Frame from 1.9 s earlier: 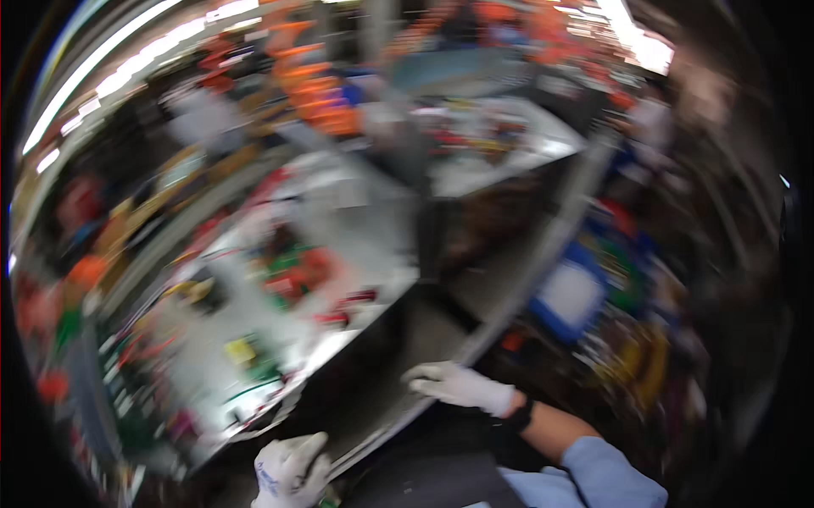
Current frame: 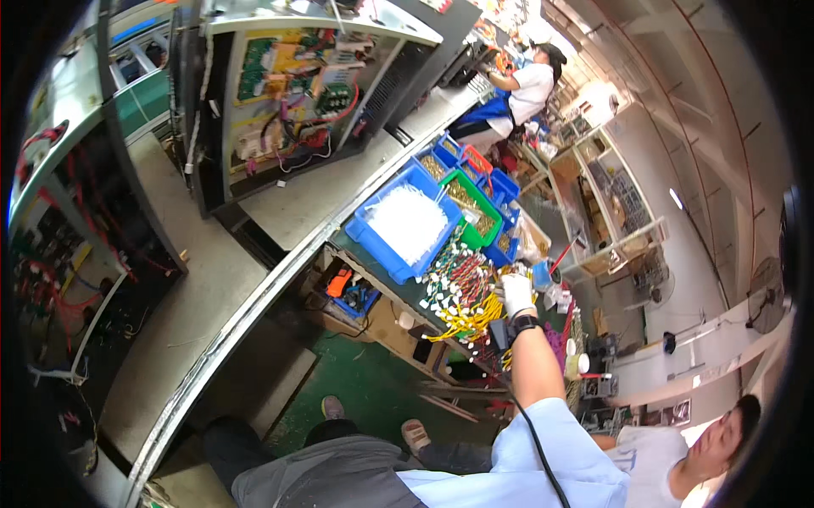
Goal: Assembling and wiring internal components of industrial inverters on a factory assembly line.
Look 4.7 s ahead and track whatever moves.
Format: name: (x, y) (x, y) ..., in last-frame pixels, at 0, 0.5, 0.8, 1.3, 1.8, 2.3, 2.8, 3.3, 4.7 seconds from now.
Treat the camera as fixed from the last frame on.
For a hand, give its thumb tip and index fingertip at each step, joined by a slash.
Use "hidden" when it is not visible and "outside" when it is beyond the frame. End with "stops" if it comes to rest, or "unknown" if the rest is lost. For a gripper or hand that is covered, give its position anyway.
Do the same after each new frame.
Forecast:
yellow twisted wire harness: hidden hidden (497, 315) (522, 271) (396, 342) (171, 418) hidden hidden hidden
green, yellow and blue wire harness: hidden hidden hidden hidden (313, 452) (144, 463) hidden hidden hidden
red, yellow and blue wire harness: hidden hidden hidden hidden (314, 461) (151, 480) hidden hidden hidden
right hand: (503, 279)/(499, 282) (479, 319)/(486, 325) (502, 303)/(504, 307) (533, 280)/(531, 284) (389, 342)/(384, 343) (245, 282)/(237, 283) unknown

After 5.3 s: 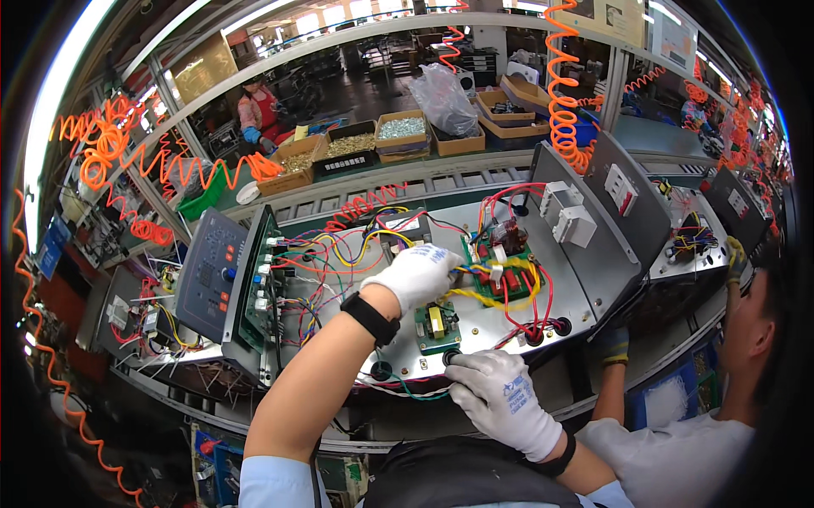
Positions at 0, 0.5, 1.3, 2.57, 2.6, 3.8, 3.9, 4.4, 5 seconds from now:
yellow twisted wire harness: (515, 302) (503, 280) (506, 252) (398, 437) (392, 440) (404, 399) stops
green, yellow and blue wire harness: (473, 269) (454, 250) (438, 257) hidden hidden (232, 396) (310, 381) (345, 338) (208, 352)
red, yellow and blue wire harness: (468, 274) (448, 259) (432, 268) hidden hidden (227, 406) (294, 392) (339, 346) (200, 369)
pink and blue wire-wound ring coil: (313, 347) (313, 347) (313, 347) (313, 347) (313, 347) (313, 347) (313, 347) (294, 357) (269, 370)
left hand: (447, 275)/(457, 263) (448, 275)/(440, 267) (420, 286)/(414, 280) outside outside (253, 387)/(255, 373) (293, 377)/(297, 353) (332, 339)/(319, 299) (229, 335)/(240, 325)
right hand: (451, 395)/(451, 380) (440, 401)/(441, 364) (423, 388)/(437, 358) (424, 302)/(426, 295) (422, 299)/(426, 293) (346, 316)/(340, 320) (362, 292)/(356, 296) (355, 314)/(350, 310) (345, 318)/(341, 319)

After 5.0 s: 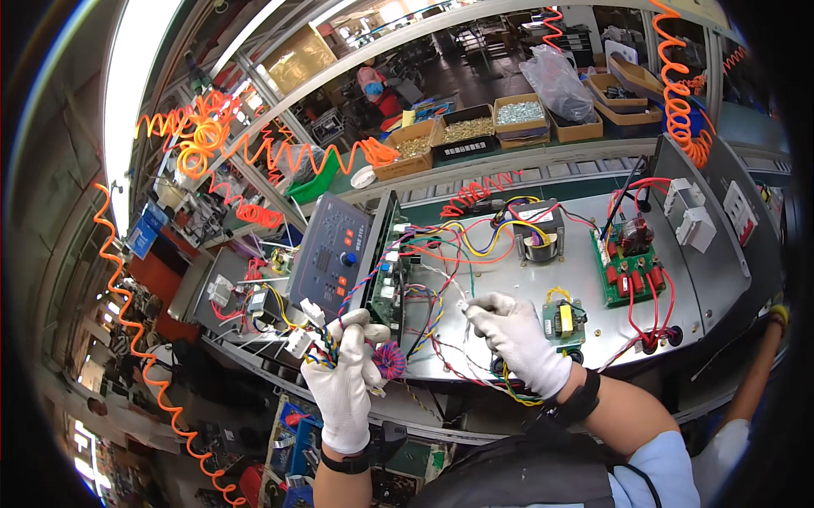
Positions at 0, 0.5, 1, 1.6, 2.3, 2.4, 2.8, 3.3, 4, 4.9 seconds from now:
yellow twisted wire harness: (515, 395) (492, 364) (472, 338) (459, 336) (441, 333) stops
green, yellow and blue wire harness: (326, 340) (295, 340) (318, 312) (323, 304) (435, 252) (389, 264) (342, 351) (357, 351) (561, 387) (574, 369)
red, yellow and blue wire harness: (315, 357) (287, 356) (305, 323) (312, 319) (430, 266) (380, 300) (337, 363) (350, 363) (479, 373) (530, 387)
pink and blue wire-wound ring coil: (389, 361) (360, 366) (360, 374) (360, 380) (446, 329) (458, 331) stops
left hand: (352, 325)/(363, 314) (317, 325)/(326, 312) (335, 317)/(349, 308) (343, 316)/(356, 309) (419, 278)/(418, 259) (379, 290)/(380, 268) (352, 352)/(359, 339) (366, 354)/(377, 341) (499, 369)/(515, 352) (542, 383)/(547, 372)
right hand: (471, 310)/(466, 311) (417, 304)/(424, 307) (419, 308)/(420, 313) (395, 305)/(398, 303) (582, 328)/(564, 309) (561, 382)/(542, 361) (400, 374)/(406, 358) (393, 374)/(391, 353) (557, 363)/(537, 374) (554, 385)/(554, 375)

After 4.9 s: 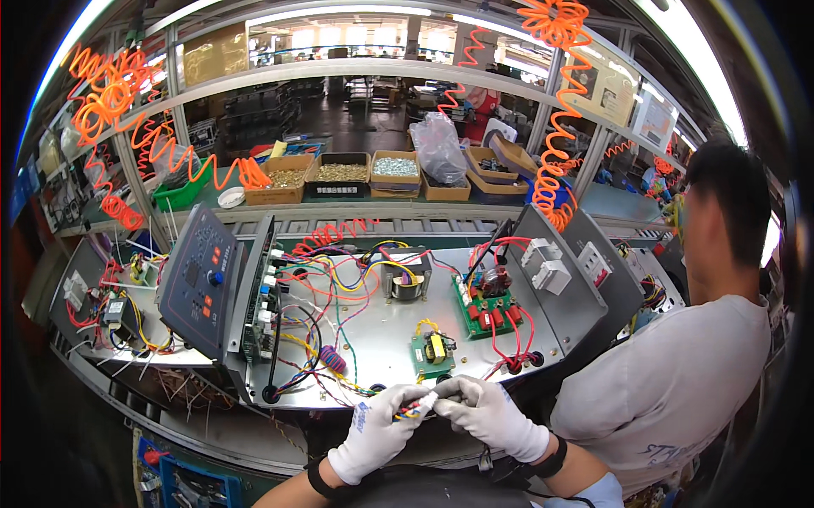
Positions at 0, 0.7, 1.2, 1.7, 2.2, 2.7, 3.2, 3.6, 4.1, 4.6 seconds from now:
green, yellow and blue wire harness: (445, 394) (446, 342) (446, 351) (463, 343) (495, 334) stops
red, yellow and blue wire harness: (410, 410) (443, 319) (426, 323) (437, 343) (442, 412) (401, 406) (429, 352) (428, 352) (427, 353) hidden
left hand: (421, 406)/(423, 396) (437, 340)/(436, 334) (432, 342)/(433, 340) (431, 357)/(433, 340) (454, 458)/(468, 417) (392, 398)/(406, 403) (378, 389)/(388, 377) (378, 394)/(387, 381) stops
right hand: (435, 406)/(431, 398) (461, 348)/(459, 335) (454, 351)/(455, 340) (459, 362)/(456, 334) (457, 450)/(444, 440) (415, 405)/(407, 386) (434, 353)/(438, 343) stops

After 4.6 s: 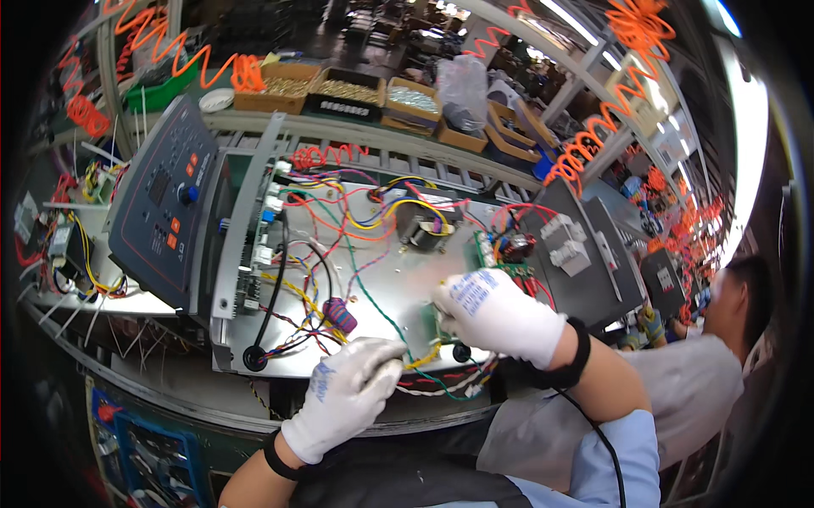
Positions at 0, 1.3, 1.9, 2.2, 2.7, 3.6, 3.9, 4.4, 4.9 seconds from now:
green, yellow and blue wire harness: (513, 305) (513, 305) (513, 305) (513, 305) (513, 305) (513, 305) (513, 305) (504, 305) (477, 341)
red, yellow and blue wire harness: hidden (471, 344) (440, 329) (438, 334) (422, 320) (418, 315) (413, 310) (418, 320) (437, 325)
green twisted wire: (392, 325) (425, 316) (426, 323) (419, 340) (400, 338) (408, 343) (408, 338) (398, 341) (428, 344)
white twisted wire: (432, 392) (431, 325) (412, 328) (465, 329) (446, 329) (465, 330) (459, 322) (458, 326) hidden
red and black twisted wire: (432, 380) (441, 328) (414, 340) (403, 361) (440, 333) (457, 334) (448, 327) (451, 332) (467, 339)
left hand: (392, 369)/(399, 351) (389, 316)/(383, 310) (382, 335)/(391, 305) (447, 395)/(476, 371) (421, 368)/(435, 356) (439, 358)/(452, 348) (436, 352)/(454, 340) (432, 366)/(443, 353) (447, 366)/(461, 345)
right hand: (446, 320)/(451, 308) (480, 395)/(475, 391) (456, 361)/(451, 348) (443, 360)/(439, 345) (456, 360)/(452, 349) (457, 372)/(459, 340) (449, 368)/(451, 348) (528, 338)/(541, 307) (483, 390)/(479, 371)

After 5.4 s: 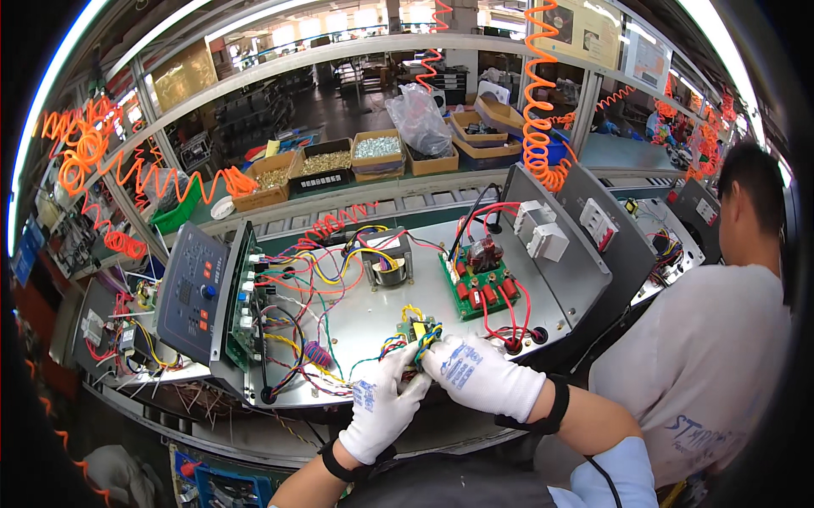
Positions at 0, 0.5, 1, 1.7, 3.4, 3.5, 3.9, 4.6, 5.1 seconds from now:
green, yellow and blue wire harness: (429, 338) (432, 354) (414, 352) (423, 343) (416, 342) (417, 338) (450, 302) (430, 309) (422, 309)
red, yellow and blue wire harness: (392, 344) (395, 348) (380, 345) (380, 336) (369, 347) (369, 344) (406, 306) (407, 316) (399, 326)
green twisted wire: (361, 362) (367, 363) (352, 362) hidden (348, 364) (346, 361) (367, 325) (393, 341) (382, 345)
left hand: (427, 377)/(418, 346) (421, 382)/(420, 369) (407, 381)/(411, 369) (419, 372)/(428, 350) (418, 391)/(416, 391) (419, 391)/(416, 390) (403, 432)/(414, 421) (416, 370)/(438, 362) (410, 407)/(418, 390)
right hand: (439, 373)/(434, 364) (449, 379)/(447, 370) (441, 384)/(434, 364) (425, 389)/(426, 374) (430, 385)/(422, 383) (431, 381)/(422, 380) (421, 358)/(422, 353) (430, 366)/(434, 349) (436, 376)/(437, 364)

